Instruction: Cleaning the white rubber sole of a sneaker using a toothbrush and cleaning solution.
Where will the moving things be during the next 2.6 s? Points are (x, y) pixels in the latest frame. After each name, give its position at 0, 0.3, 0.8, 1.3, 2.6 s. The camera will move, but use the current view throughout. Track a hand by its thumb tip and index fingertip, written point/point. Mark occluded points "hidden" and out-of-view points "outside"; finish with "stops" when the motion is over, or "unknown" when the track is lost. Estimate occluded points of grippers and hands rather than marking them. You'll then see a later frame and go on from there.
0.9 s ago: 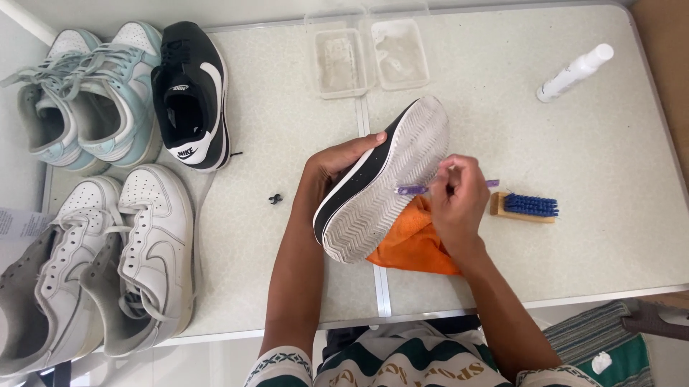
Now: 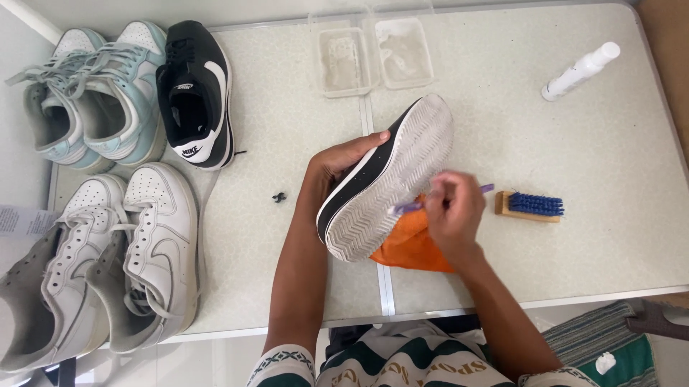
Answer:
purple toothbrush: (440, 199) (429, 208) (430, 205) (434, 205) (411, 217)
left hand: (406, 128)/(402, 159) (405, 128)/(401, 159) (405, 129)/(400, 161) (403, 127)/(398, 160) (388, 132)/(403, 154)
right hand: (436, 185)/(435, 180) (422, 195)/(422, 189) (422, 189)/(421, 184) (430, 194)/(427, 187) (400, 203)/(398, 200)

